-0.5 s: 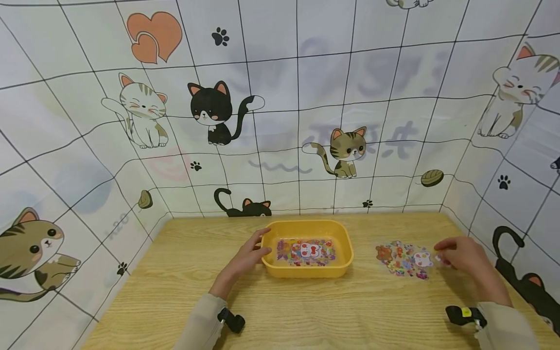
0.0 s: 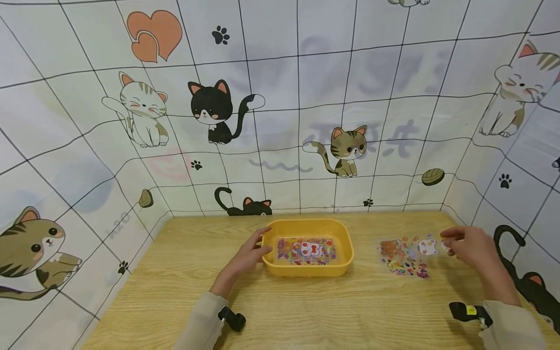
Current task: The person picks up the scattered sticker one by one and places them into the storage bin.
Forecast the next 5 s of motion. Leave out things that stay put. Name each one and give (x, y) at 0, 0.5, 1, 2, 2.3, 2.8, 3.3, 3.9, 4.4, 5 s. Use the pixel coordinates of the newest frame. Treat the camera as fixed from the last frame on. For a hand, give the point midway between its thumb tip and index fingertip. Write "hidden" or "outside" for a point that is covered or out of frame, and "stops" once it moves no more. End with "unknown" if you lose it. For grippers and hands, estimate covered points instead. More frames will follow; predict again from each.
clear sticker sheet with brown and white bears: (413, 248) (414, 238) (414, 232) (407, 223) (402, 222) (392, 221) (378, 220) (342, 218) (319, 227) (303, 235)
right hand: (449, 238) (452, 229) (453, 223) (447, 214) (442, 213) (432, 211) (414, 208) (373, 204) (342, 211) (321, 216)

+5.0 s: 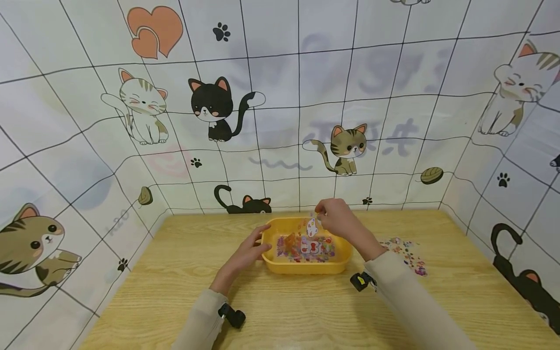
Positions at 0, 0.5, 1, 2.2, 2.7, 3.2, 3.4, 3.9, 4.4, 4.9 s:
clear sticker sheet with brown and white bears: (303, 233) (304, 239) (305, 244) stops
right hand: (320, 214) (321, 220) (325, 226) (330, 237) (331, 243) (329, 244) (329, 244) (330, 243) (332, 234) (358, 230)

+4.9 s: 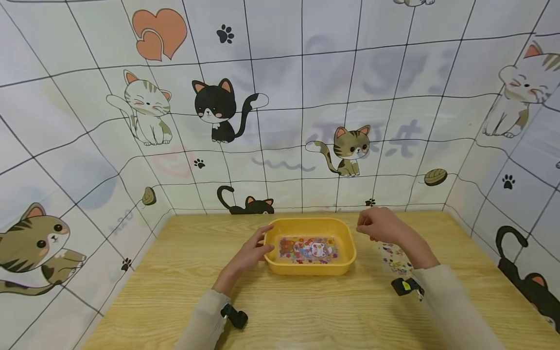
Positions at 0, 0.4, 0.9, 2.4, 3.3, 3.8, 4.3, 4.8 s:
clear sheet of small multicolored stickers: (398, 260) (398, 260) (398, 260) (398, 260) (408, 254) (408, 255) stops
right hand: (361, 231) (390, 244) (406, 247) (422, 256) (424, 258) stops

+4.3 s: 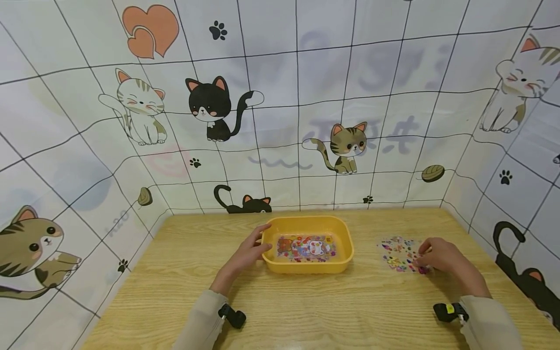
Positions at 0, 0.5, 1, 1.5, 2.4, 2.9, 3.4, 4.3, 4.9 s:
clear sheet of small multicolored stickers: (406, 254) (408, 255) (409, 254) (409, 251) (410, 243) (412, 240) (412, 239) (411, 231) (407, 227)
right hand: (422, 258) (424, 257) (427, 253) (428, 248) (430, 235) (430, 231) (430, 231) (430, 220) (425, 215)

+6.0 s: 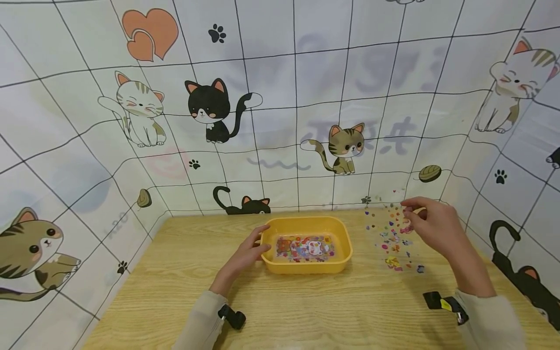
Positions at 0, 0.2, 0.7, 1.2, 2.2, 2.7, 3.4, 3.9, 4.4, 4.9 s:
clear sheet of small multicolored stickers: (388, 217) (383, 214) (367, 210) (349, 209) (320, 218) (310, 227) (305, 238) (306, 242) (307, 247) (307, 249)
right hand: (405, 207) (400, 203) (382, 201) (362, 202) (329, 209) (319, 216) (308, 223) (313, 225) (322, 234) (322, 235)

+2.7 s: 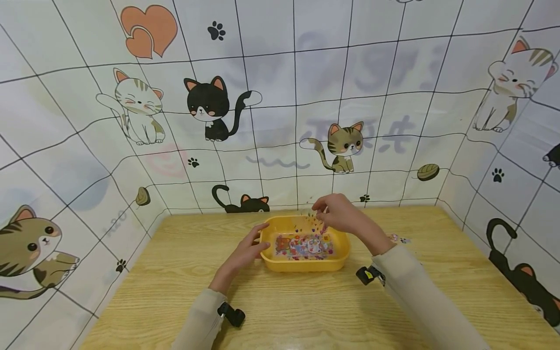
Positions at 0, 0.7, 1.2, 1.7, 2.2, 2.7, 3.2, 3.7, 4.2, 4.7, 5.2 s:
clear sheet of small multicolored stickers: (309, 225) (304, 236) (305, 240) (306, 245) stops
right hand: (318, 214) (307, 221) (311, 223) (320, 232) (321, 233) (323, 239) (322, 239) (322, 239) (323, 239) (322, 226) (366, 222)

